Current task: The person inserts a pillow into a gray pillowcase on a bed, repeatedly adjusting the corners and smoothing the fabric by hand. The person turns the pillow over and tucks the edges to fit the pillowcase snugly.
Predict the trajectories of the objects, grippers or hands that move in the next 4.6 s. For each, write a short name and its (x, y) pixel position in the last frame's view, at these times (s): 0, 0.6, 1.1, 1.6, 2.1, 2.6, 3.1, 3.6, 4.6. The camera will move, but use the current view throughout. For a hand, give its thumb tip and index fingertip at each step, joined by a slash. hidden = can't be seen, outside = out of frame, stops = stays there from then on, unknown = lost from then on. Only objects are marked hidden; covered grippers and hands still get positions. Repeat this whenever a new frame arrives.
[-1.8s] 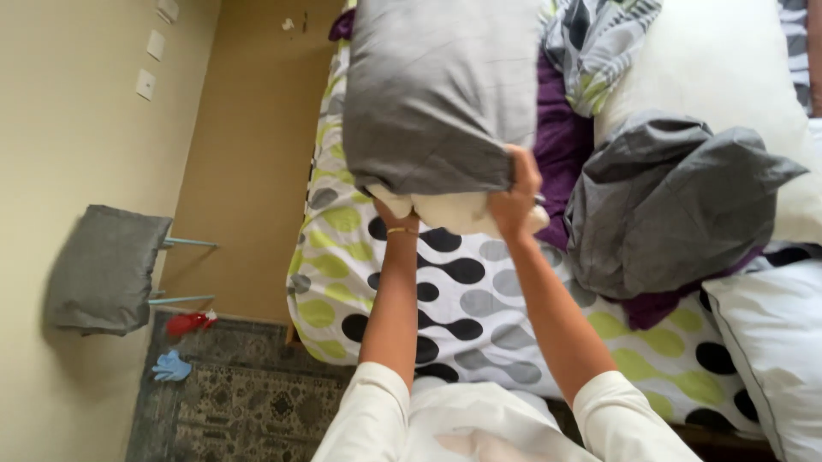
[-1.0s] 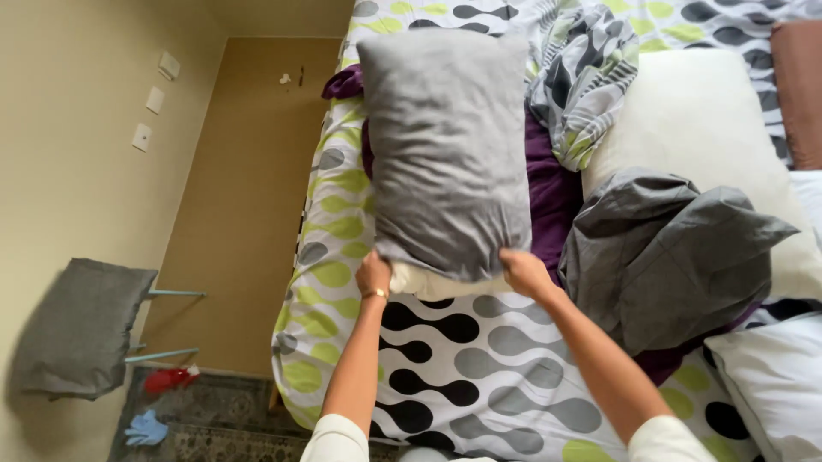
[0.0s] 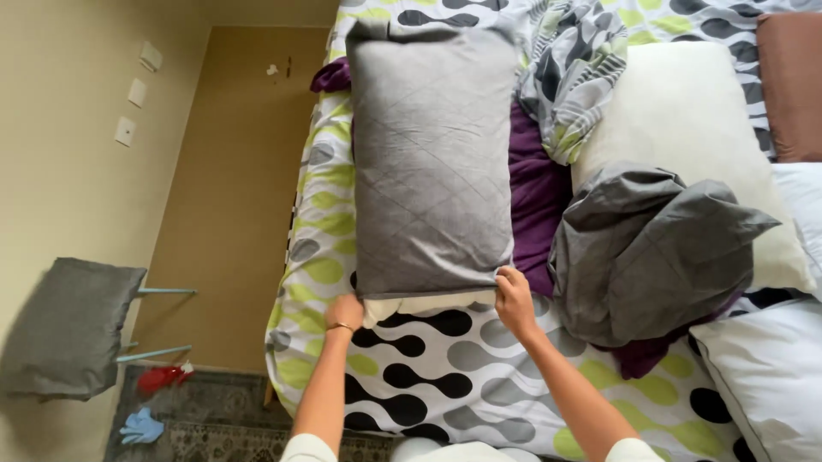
pillow in gray pillowcase: (433, 167) (440, 169) (444, 177) (471, 170) (478, 176) (460, 107) (432, 131) (428, 131) (465, 159)
left hand: (356, 299)/(356, 305) (354, 268)/(360, 252) (372, 272)/(374, 276) (379, 285)/(382, 270) (378, 287)/(374, 269) (495, 211)/(502, 213) (464, 250)/(457, 255) (422, 231)/(412, 202) (389, 257)/(406, 248)
right hand: (499, 282)/(494, 284) (472, 279)/(464, 276) (459, 307)/(460, 316) (494, 263)/(492, 275) (521, 270)/(537, 270) (466, 237)/(494, 218) (494, 249)/(512, 223) (493, 208)/(486, 199) (441, 290)/(448, 295)

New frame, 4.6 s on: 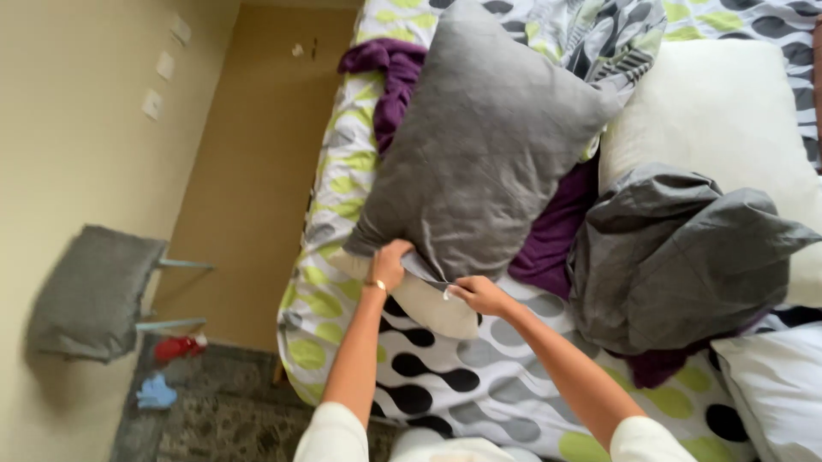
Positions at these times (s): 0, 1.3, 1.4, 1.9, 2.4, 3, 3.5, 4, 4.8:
pillow in gray pillowcase: (478, 160) (480, 162) (476, 163) (461, 176) (518, 194) (505, 199) (497, 200) (494, 207) (495, 214)
left hand: (396, 256)/(414, 248) (467, 277)/(471, 268) (468, 282)/(468, 273) (436, 286)/(437, 281) (441, 325)/(445, 316) (455, 331)/(453, 327) (444, 359)/(443, 362) (446, 340)/(439, 339) (420, 203)/(419, 207)
right hand: (447, 293)/(454, 298) (513, 279)/(526, 259) (513, 266)/(521, 247) (503, 308)/(507, 294) (519, 340)/(514, 329) (524, 341)/(522, 332) (524, 362)/(525, 359) (528, 349)/(524, 342) (565, 197)/(570, 203)

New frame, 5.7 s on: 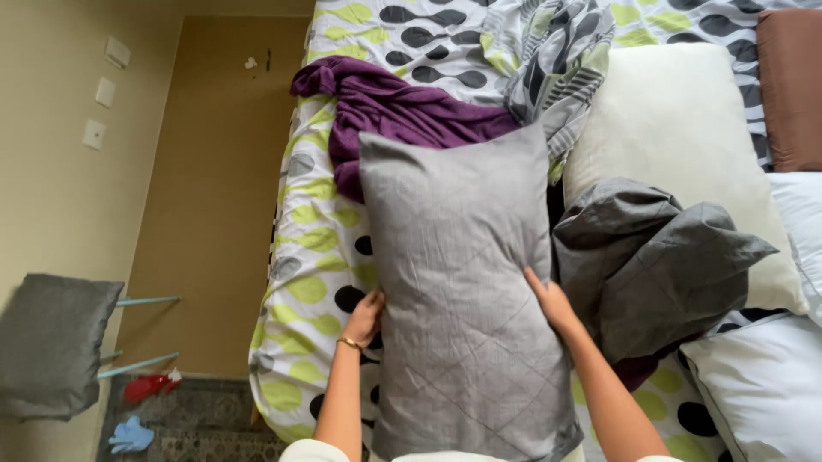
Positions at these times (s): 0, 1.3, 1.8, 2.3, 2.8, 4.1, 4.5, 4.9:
pillow in gray pillowcase: (465, 293) (466, 280) (460, 299) (468, 287) (460, 282) (470, 300) (481, 281) (467, 291)
left hand: (384, 292)/(386, 290) (380, 219)/(377, 226) (374, 257)/(377, 257) (377, 240)/(388, 240) (375, 234)/(380, 240) (381, 276)/(379, 279) (404, 266)/(402, 266) (383, 273)/(383, 275)
right hand: (523, 269)/(526, 288) (540, 218)/(542, 220) (531, 237)/(534, 241) (430, 236)/(434, 229) (405, 250)/(411, 222) (416, 272)/(427, 251) (433, 239)/(437, 235) (430, 264)/(434, 259)

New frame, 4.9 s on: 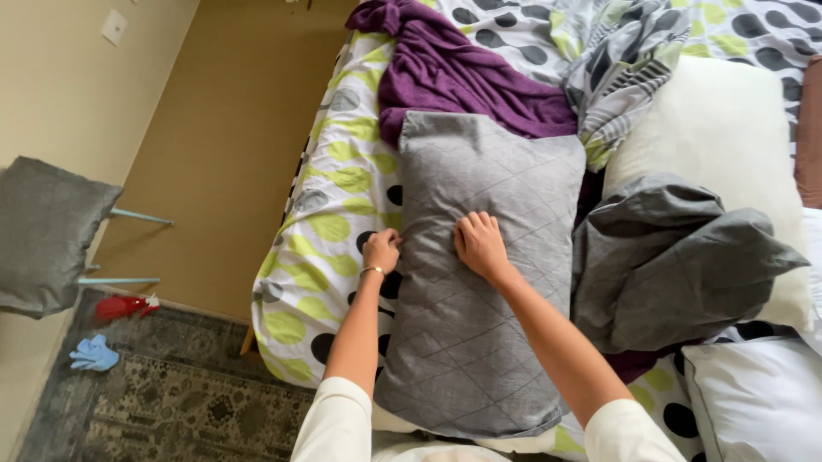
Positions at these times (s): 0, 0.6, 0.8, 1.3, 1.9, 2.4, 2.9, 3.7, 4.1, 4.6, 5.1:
pillow in gray pillowcase: (482, 269) (473, 291) (474, 292) (462, 287) (467, 289) (473, 290) (468, 295) (466, 299) (474, 266) (502, 284) (497, 314)
left hand: (398, 238)/(398, 241) (388, 264)/(387, 268) (388, 250)/(387, 254) (381, 238)/(381, 240) (401, 231)/(396, 234) (401, 259)/(395, 262) (396, 259)/(398, 264) (404, 238)/(414, 236) (474, 204)/(459, 215) (517, 253)/(509, 245) (502, 289)/(497, 288)
right hand: (455, 232)/(460, 228) (446, 251)/(452, 248) (449, 252)/(456, 249) (463, 254)/(474, 239) (548, 238)/(552, 246) (552, 253)/(554, 253) (542, 287)/(539, 280) (534, 240)/(530, 243) (533, 215)/(539, 207) (527, 238)/(525, 232) (520, 303)/(530, 306)

